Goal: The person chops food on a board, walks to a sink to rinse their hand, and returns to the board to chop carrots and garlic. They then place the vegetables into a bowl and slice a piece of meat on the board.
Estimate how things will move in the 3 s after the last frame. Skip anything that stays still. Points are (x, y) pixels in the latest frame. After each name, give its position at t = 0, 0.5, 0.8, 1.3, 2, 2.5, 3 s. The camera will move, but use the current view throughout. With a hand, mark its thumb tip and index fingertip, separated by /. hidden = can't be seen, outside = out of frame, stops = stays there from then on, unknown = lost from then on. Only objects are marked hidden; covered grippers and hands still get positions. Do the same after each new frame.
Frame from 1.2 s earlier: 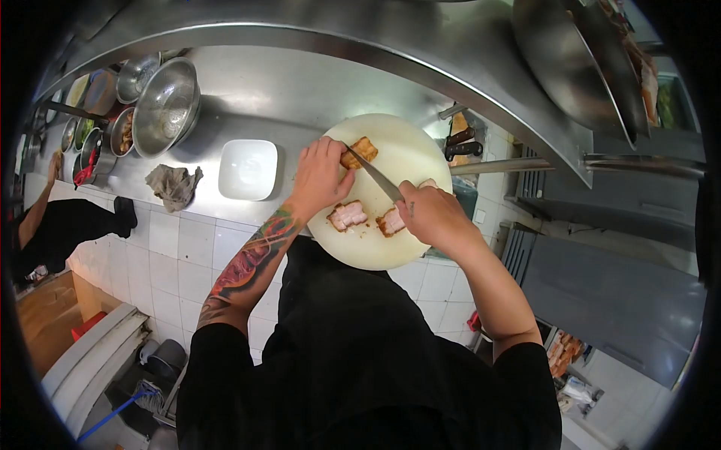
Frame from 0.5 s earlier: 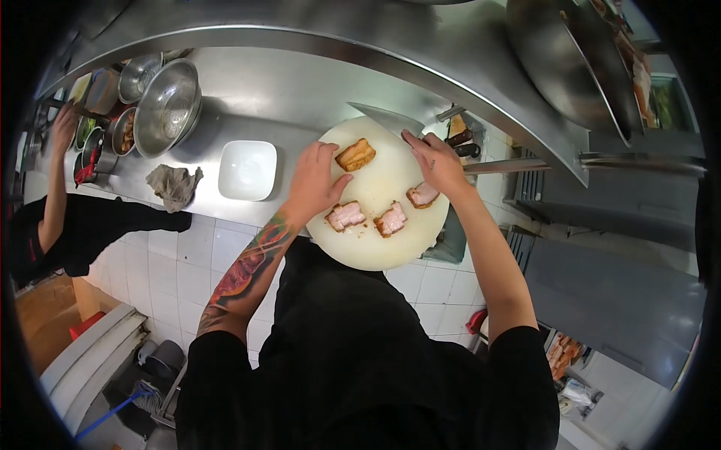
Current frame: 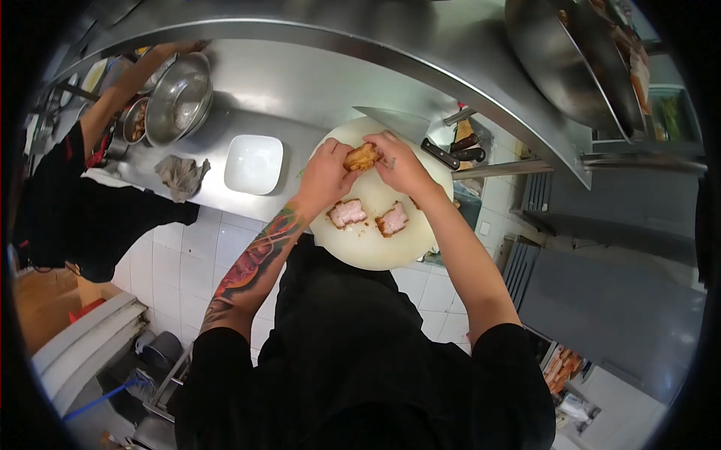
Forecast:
golden-brown pork belly piece: (362, 157) (349, 216) (350, 215) (397, 218) (392, 222) (402, 220) (436, 195)
left hand: (356, 173)/(351, 149) (343, 226)/(330, 195) (348, 227)/(332, 195) (391, 230)/(380, 198) (386, 234)/(377, 217) (397, 228)/(388, 210) (427, 208)/(424, 184)
right hand: (380, 161)/(366, 139) (368, 219)/(362, 192) (368, 217)/(358, 191) (412, 217)/(401, 194) (408, 227)/(403, 207) (422, 223)/(421, 201) (448, 201)/(447, 173)

